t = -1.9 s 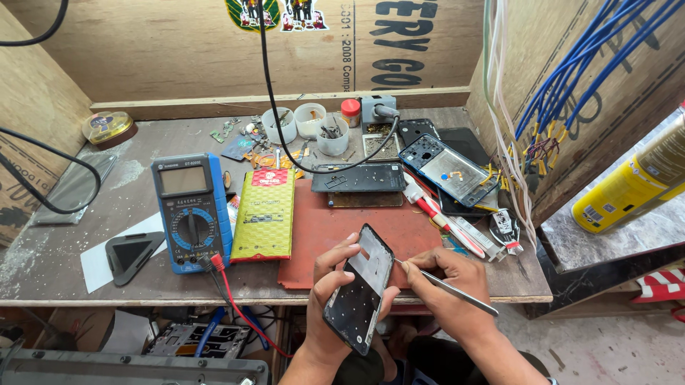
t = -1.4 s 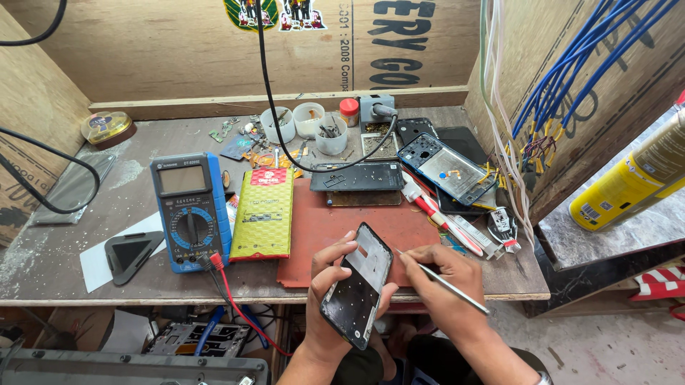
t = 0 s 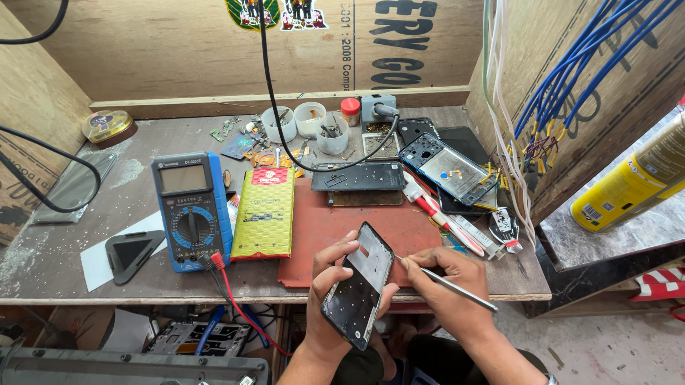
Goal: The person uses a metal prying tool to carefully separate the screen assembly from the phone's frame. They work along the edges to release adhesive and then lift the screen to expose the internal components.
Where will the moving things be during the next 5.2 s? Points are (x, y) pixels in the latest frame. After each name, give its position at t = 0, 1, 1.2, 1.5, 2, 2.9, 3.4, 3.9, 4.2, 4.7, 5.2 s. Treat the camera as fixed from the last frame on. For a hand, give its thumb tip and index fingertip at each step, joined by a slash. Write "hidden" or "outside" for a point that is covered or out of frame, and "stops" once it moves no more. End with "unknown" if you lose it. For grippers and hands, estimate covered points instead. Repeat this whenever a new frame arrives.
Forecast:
black and silver phone frame: (358, 284) (348, 273) (350, 275) (352, 276) (349, 277) (342, 268) (349, 278) (346, 279) (351, 284) stops
metal tweezers: (447, 284) (450, 285) (448, 283) (445, 283) (448, 285) (478, 325) (499, 374) (459, 269) (452, 263) (451, 262) (440, 281)
left hand: (397, 290)/(349, 272) (388, 281)/(336, 252) (388, 288)/(339, 256) (388, 289)/(342, 256) (387, 289)/(340, 257) (382, 278)/(330, 244) (392, 292)/(336, 251) (392, 288)/(334, 253) (392, 294)/(337, 261) stops
right hand: (409, 264)/(413, 265) (412, 265)/(415, 257) (410, 268)/(413, 264) (408, 267)/(411, 261) (409, 270)/(412, 265) (433, 302)/(437, 295) (472, 337)/(439, 344) (418, 261)/(418, 256) (413, 259)/(414, 259) (412, 259)/(415, 260) (400, 266)/(408, 262)

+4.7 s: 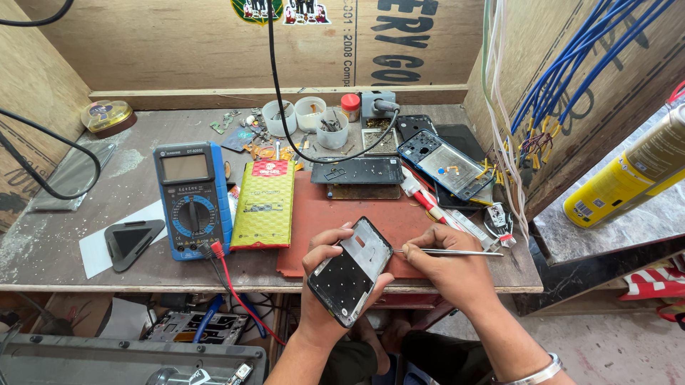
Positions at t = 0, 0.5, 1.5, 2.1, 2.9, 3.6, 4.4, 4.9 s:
black and silver phone frame: (351, 272) (352, 272) (345, 267) (341, 261) (339, 257) (338, 255) (336, 259) (334, 259)
metal tweezers: (447, 252) (436, 270) (443, 248) (442, 251) (426, 238) (403, 215) (458, 256) (483, 255)
left hand: (391, 281)/(340, 250) (391, 279)/(340, 250) (385, 276)/(333, 244) (381, 268)/(328, 237) (379, 263)/(335, 231) (380, 265)/(330, 231) (373, 279)/(327, 231) (370, 279)/(323, 234)
right hand: (409, 249)/(412, 251) (398, 255)/(406, 251) (401, 247)/(409, 247) (400, 246)/(406, 246) (391, 239)/(408, 240) (372, 226)/(385, 228) (415, 252)/(417, 250) (461, 224)/(433, 243)

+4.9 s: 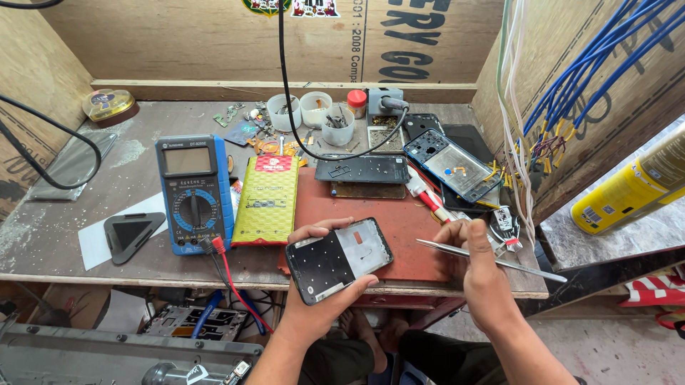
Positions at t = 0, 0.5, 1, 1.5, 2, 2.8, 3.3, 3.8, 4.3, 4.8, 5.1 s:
metal tweezers: (491, 260) (453, 287) (449, 288) (450, 292) (449, 282) (442, 253) (454, 259) (455, 261) (449, 259) (460, 258) (453, 260)
left hand: (375, 281)/(329, 234) (377, 288)/(336, 252) (375, 287)/(336, 253) (377, 285)/(336, 251) (378, 284)/(338, 252) (377, 273)/(333, 231) stops
right hand: (470, 228)/(439, 246) (412, 272)/(414, 269) (408, 271)/(414, 270) (412, 273)/(414, 267) (409, 269)/(412, 266) (406, 251)/(408, 247) (410, 252)/(416, 255) (412, 253)/(417, 258) (405, 252)/(412, 252) (412, 246)/(416, 249) (410, 252)/(415, 255)

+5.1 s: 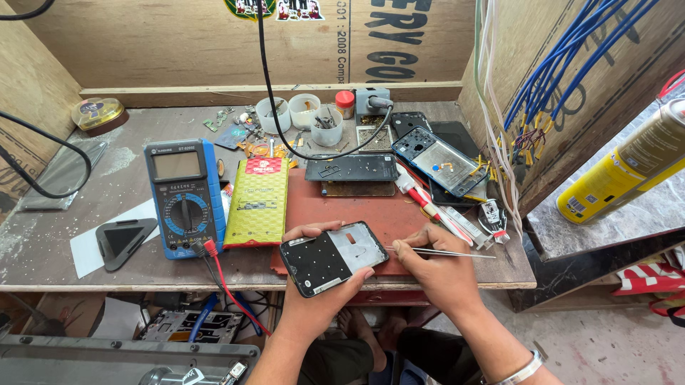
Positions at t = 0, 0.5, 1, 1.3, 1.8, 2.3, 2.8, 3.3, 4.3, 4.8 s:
black and silver phone frame: (334, 259) (334, 259) (335, 257) (332, 256) (332, 257) (331, 258) (348, 245) (357, 228) (347, 238) (343, 245)
metal tweezers: (440, 252) (434, 258) (417, 242) (407, 233) (408, 228) (456, 241) (469, 244) (461, 262) (466, 283) (454, 273)
left hand: (370, 274)/(323, 232) (370, 275)/(325, 232) (371, 272)/(324, 231) (368, 272)/(322, 231) (366, 271)/(320, 230) (360, 279)/(318, 219) (343, 228)/(344, 203) (342, 206)/(325, 191) (342, 222)/(303, 209) (346, 236)/(301, 221)
right hand: (398, 246)/(403, 249) (391, 247)/(400, 249) (384, 238)/(395, 244) (379, 233)/(390, 239) (374, 224)/(383, 230) (418, 221)/(425, 216) (457, 205)/(428, 206) (421, 237)/(422, 231) (418, 269)/(419, 270) (410, 267)/(416, 273)

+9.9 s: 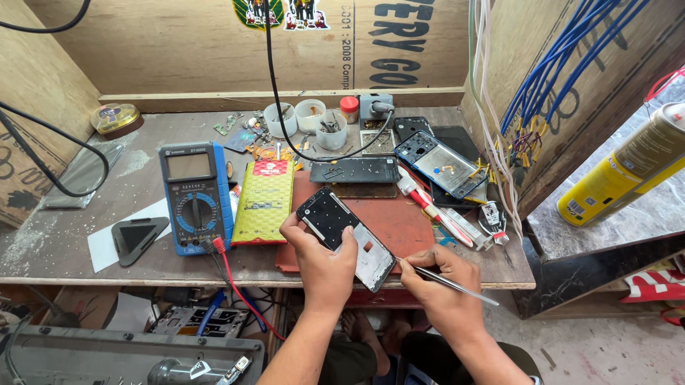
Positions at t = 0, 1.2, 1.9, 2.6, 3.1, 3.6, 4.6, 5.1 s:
metal tweezers: (447, 281) (442, 273) (457, 259) (443, 250) (422, 248) (417, 242) (439, 239) (431, 224)
right hand: (403, 265)/(410, 265) (400, 259)/(406, 259) (407, 255)/(416, 258) (397, 254)/(406, 258) (389, 250)/(401, 254) (386, 246)/(396, 250) (400, 250)/(405, 253) (396, 239)/(402, 241)

